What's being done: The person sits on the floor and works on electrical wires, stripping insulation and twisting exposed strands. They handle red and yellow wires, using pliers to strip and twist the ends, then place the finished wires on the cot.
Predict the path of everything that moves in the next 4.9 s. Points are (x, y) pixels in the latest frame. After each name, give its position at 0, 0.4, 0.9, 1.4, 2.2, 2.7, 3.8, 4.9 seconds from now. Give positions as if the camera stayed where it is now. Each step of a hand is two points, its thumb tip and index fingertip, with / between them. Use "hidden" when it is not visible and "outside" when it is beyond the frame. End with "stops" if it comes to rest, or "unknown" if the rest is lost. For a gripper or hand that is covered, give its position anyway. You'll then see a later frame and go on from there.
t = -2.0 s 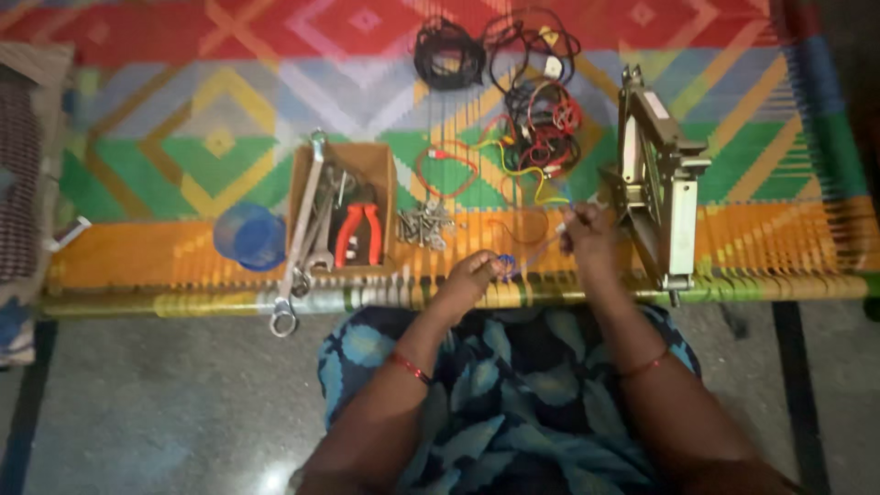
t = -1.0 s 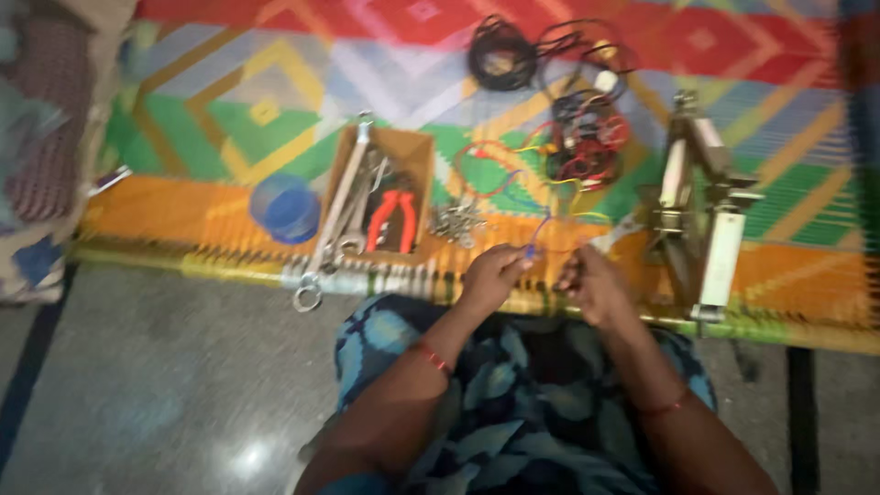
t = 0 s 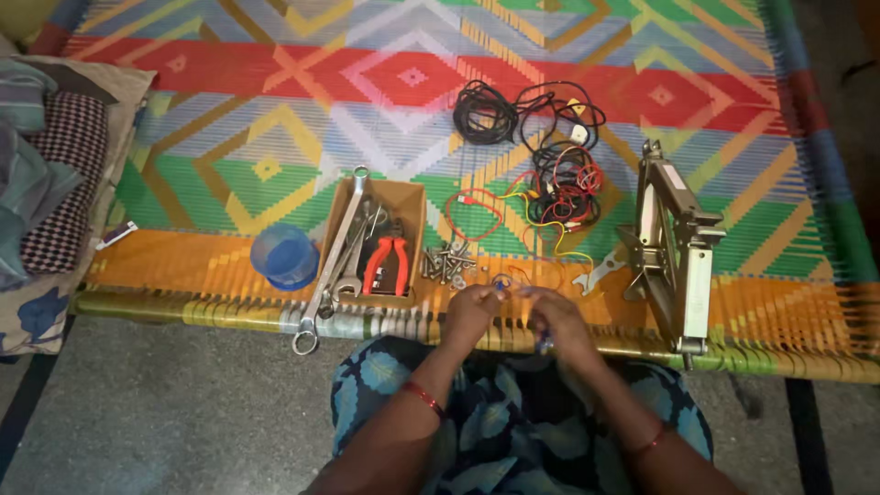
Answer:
blue wire: (503, 286) (499, 286) (502, 290) (498, 290) (507, 292) (501, 291) (530, 318) (509, 299)
left hand: (496, 298)/(502, 298) (493, 289)/(501, 288) (497, 290)/(506, 293) (490, 285)/(497, 290) (506, 295)/(514, 295) (490, 287)/(498, 290) (523, 319)/(525, 320) (501, 299)/(509, 299)
right hand: (540, 304)/(525, 299) (519, 308)/(507, 305) (513, 316)/(506, 309) (511, 316)/(503, 309) (509, 320)/(513, 321) (538, 320)/(540, 315) (559, 285)/(558, 277) (518, 328)/(505, 327)

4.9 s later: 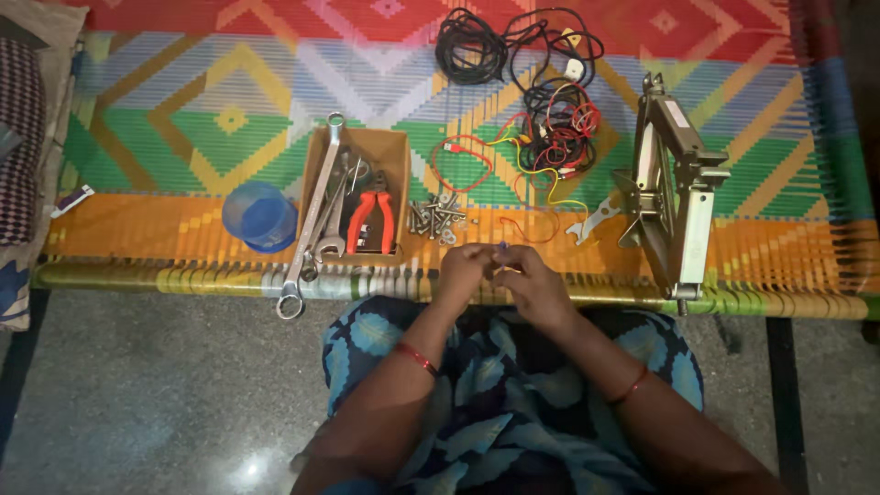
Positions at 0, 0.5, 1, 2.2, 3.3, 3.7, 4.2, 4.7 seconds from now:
right hand: (510, 281)/(496, 281) (501, 301)/(493, 297) (500, 297)/(487, 290) (523, 253)/(516, 253) (512, 267)/(507, 253) (517, 263)/(518, 244) (516, 262)/(519, 246) (504, 264)/(512, 259)

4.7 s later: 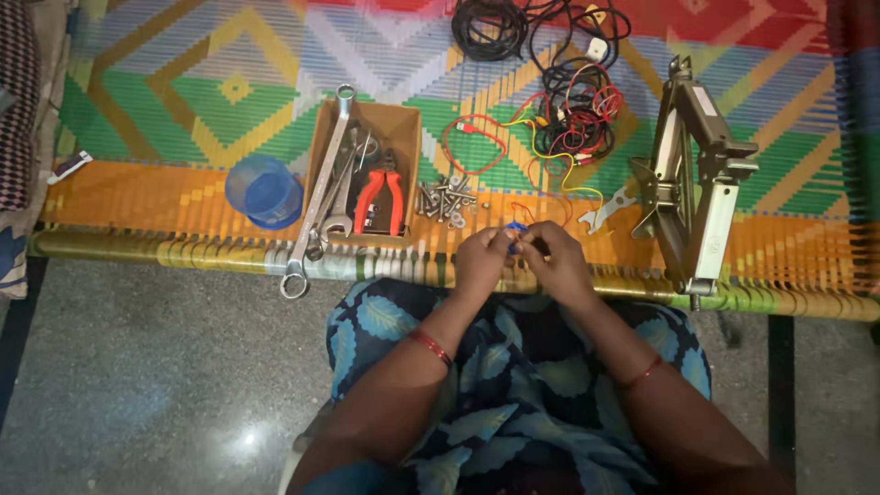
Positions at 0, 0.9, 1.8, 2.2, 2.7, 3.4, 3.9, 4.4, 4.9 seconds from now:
right hand: (521, 248)/(529, 242) (533, 246)/(535, 230) (518, 253)/(522, 245) (524, 241)/(518, 247) (513, 253)/(521, 250) (516, 268)/(530, 257) (522, 248)/(519, 239) (521, 250)/(513, 247) (535, 231)/(526, 220)

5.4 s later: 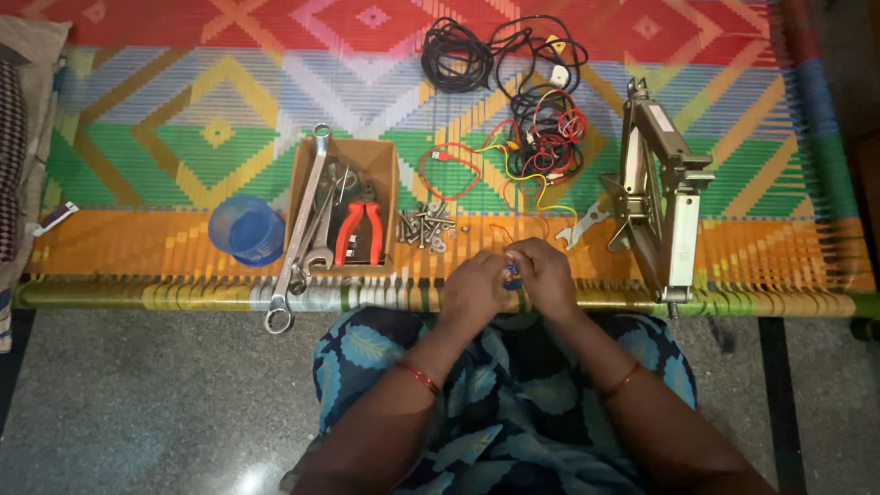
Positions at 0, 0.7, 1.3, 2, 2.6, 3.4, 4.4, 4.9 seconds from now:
blue wire: (512, 274) (509, 253) (498, 264) (497, 269) (500, 277) (497, 262) (499, 272) (490, 264)
left hand: (506, 287)/(505, 264) (498, 259)/(495, 247) (490, 257)/(491, 257) (487, 260)/(484, 263) (489, 270)/(491, 265) (485, 262)/(483, 261) (486, 260)/(484, 265) (496, 273)/(493, 267)
right hand: (513, 253)/(513, 249) (509, 261)/(508, 251) (498, 265)/(501, 250) (504, 264)/(503, 254) (510, 263)/(496, 271) (498, 267)/(498, 259) (509, 258)/(514, 254) (500, 263)/(504, 257)

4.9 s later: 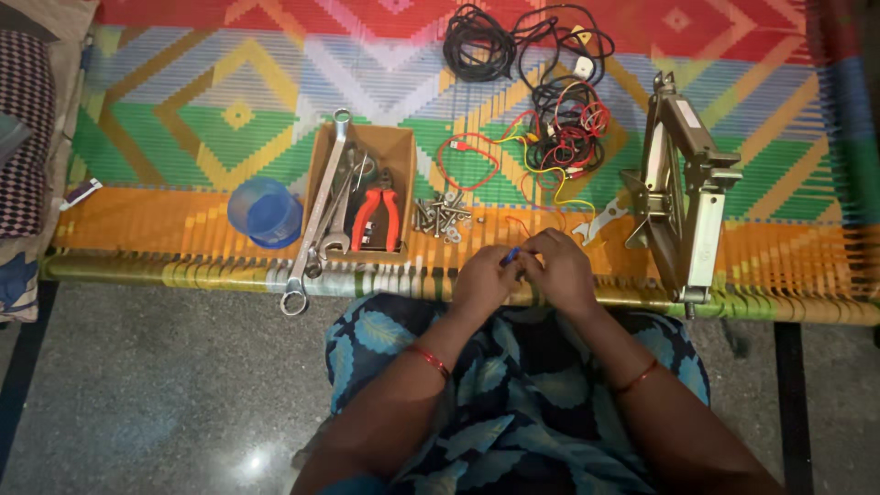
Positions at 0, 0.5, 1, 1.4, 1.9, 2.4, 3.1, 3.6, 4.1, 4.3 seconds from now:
blue wire: (512, 257) (512, 256) (517, 262) (521, 279) (519, 272) (519, 277) (517, 257) (532, 252) stops
left hand: (517, 266)/(513, 260) (508, 258)/(504, 260) (509, 263)/(506, 264) (507, 264)/(513, 257) (509, 261)/(509, 259) (515, 266)/(507, 269) (487, 252)/(483, 229) (314, 175)/(306, 158) (377, 202)/(373, 204) (372, 198)/(371, 203)
right hand: (522, 257)/(526, 251) (517, 260)/(523, 253) (522, 260)/(529, 257) (527, 264)/(530, 271) (529, 254)/(525, 258) (520, 266)/(523, 261) (528, 252)/(529, 243) (541, 245)/(533, 239) (536, 250)/(531, 243) (535, 251)/(532, 243)

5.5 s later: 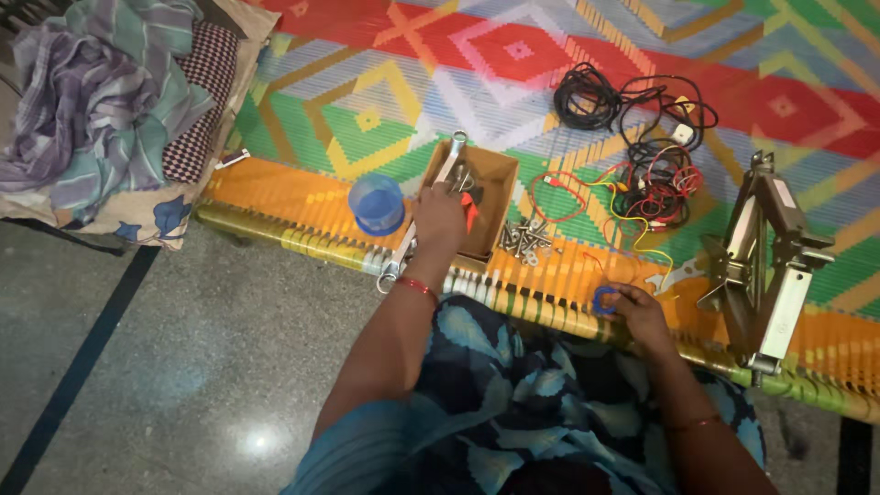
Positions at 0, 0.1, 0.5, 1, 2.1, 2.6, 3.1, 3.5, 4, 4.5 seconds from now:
blue wire: (605, 300) (606, 299) (602, 299) (571, 295) (503, 193) (498, 213) stops
left hand: (456, 206)/(456, 198) (450, 202)/(451, 190) (459, 257)/(468, 241) (557, 301)/(557, 286) (492, 189)/(488, 182) (508, 173)/(526, 135) (518, 191)/(522, 166) (487, 167)/(493, 141) (398, 201)/(392, 185) (564, 251)/(565, 229)
right hand: (613, 295)/(609, 286) (612, 296)/(609, 285) (616, 301)/(614, 287) (584, 297)/(579, 281) (592, 295)/(585, 286) (591, 301)/(583, 292) (592, 303)/(585, 295) (594, 302)/(588, 292) (590, 300)/(585, 289) (612, 294)/(610, 284)

